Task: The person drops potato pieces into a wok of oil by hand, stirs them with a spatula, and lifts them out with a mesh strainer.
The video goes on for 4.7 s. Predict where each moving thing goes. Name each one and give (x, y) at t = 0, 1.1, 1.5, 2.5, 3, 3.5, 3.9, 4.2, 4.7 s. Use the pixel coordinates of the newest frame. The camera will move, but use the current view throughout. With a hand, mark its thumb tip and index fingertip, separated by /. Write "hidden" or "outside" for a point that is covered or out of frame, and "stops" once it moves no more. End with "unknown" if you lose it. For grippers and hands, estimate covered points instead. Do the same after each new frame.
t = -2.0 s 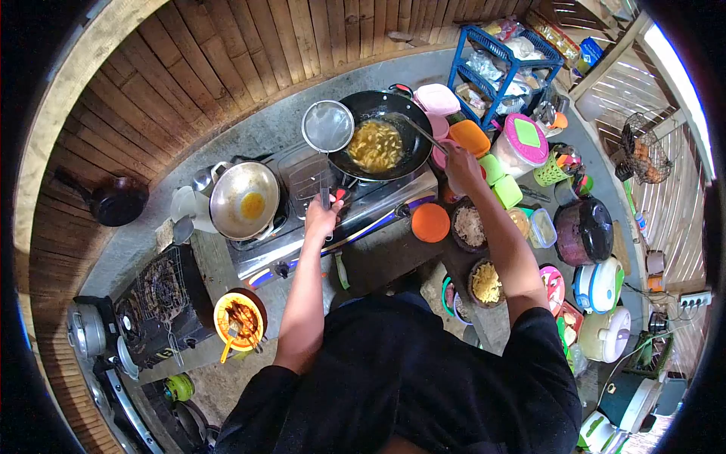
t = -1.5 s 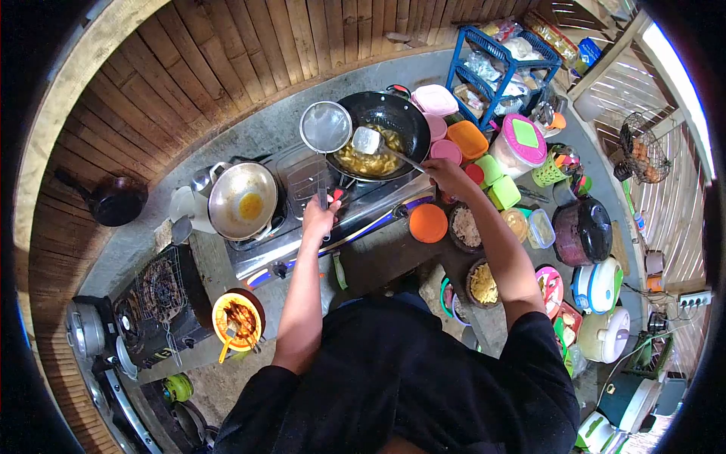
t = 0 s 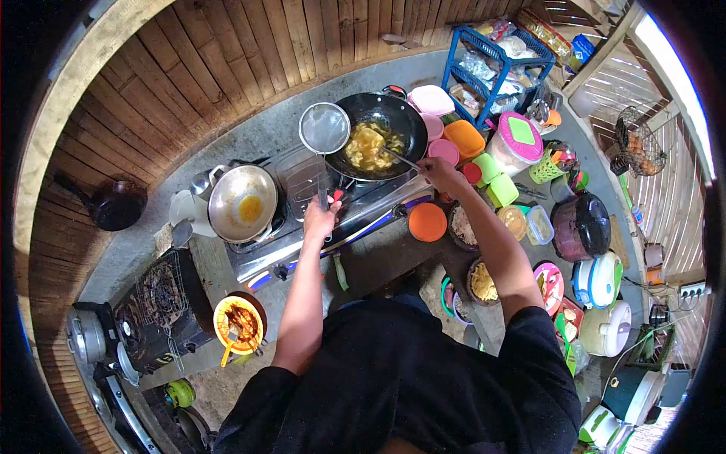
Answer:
metal spatula: (394, 155) (397, 133) (407, 150) (386, 150) (417, 134) (393, 167) (412, 130) (400, 144) (407, 133)
right hand: (419, 169)/(417, 163) (425, 156)/(424, 148) (435, 167)/(432, 162) (414, 163)/(412, 161) (445, 164)/(441, 152) (429, 175)/(424, 175) (436, 153)/(434, 146) (425, 160)/(423, 156) (434, 157)/(430, 148)

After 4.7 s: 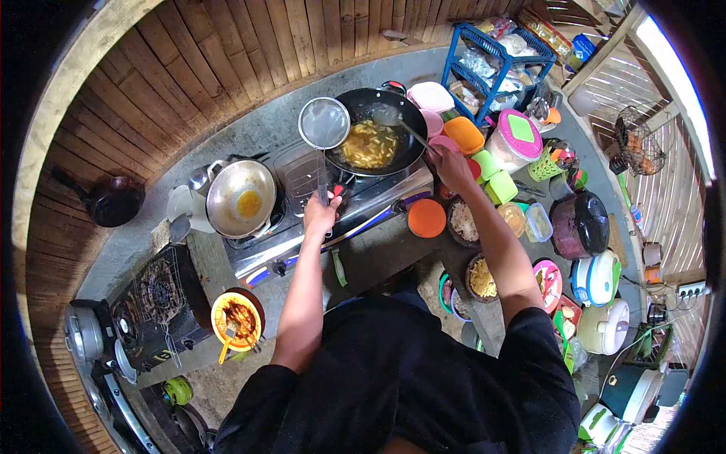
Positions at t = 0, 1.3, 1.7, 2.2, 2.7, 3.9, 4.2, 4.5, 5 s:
metal spatula: (407, 128) (400, 137) (394, 135) (408, 147) (416, 127) (403, 141) (389, 138) (411, 123) (382, 147)
right hand: (434, 153)/(431, 144) (421, 148)/(421, 149) (425, 152)/(422, 147) (437, 161)/(434, 156) (444, 150)/(442, 148) (427, 154)/(427, 150) (420, 159)/(420, 156) (434, 143)/(433, 137) (416, 159)/(414, 158)

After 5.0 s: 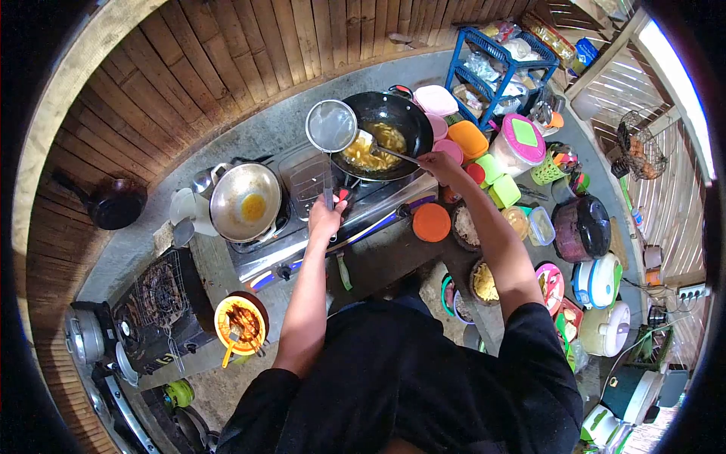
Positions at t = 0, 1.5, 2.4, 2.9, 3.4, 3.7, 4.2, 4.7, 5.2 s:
metal spatula: (388, 151) (429, 134) (422, 135) (391, 164) (419, 166) (408, 175) (409, 131) (402, 133) (410, 137)
right hand: (422, 163)/(420, 163) (457, 156)/(455, 152) (436, 170)/(435, 160) (415, 179)/(414, 174) (462, 200)/(455, 183) (447, 204)/(437, 188) (443, 157)/(437, 148) (433, 143)/(428, 139) (455, 147)/(448, 141)

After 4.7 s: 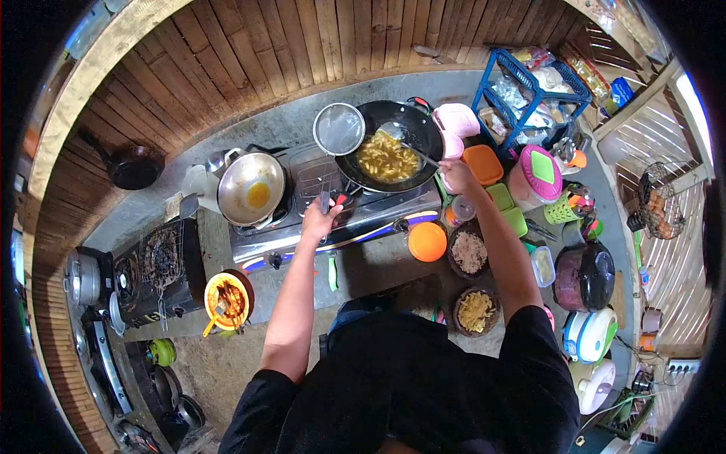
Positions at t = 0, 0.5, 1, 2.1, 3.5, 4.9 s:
metal spatula: (411, 148) (414, 153) (423, 157) (410, 157) (432, 136) (408, 144)
right hand: (440, 163)/(437, 158) (458, 171)/(453, 163) (454, 170)/(451, 162) (440, 163)/(435, 158) (459, 159)/(457, 153) (449, 166)/(444, 162)

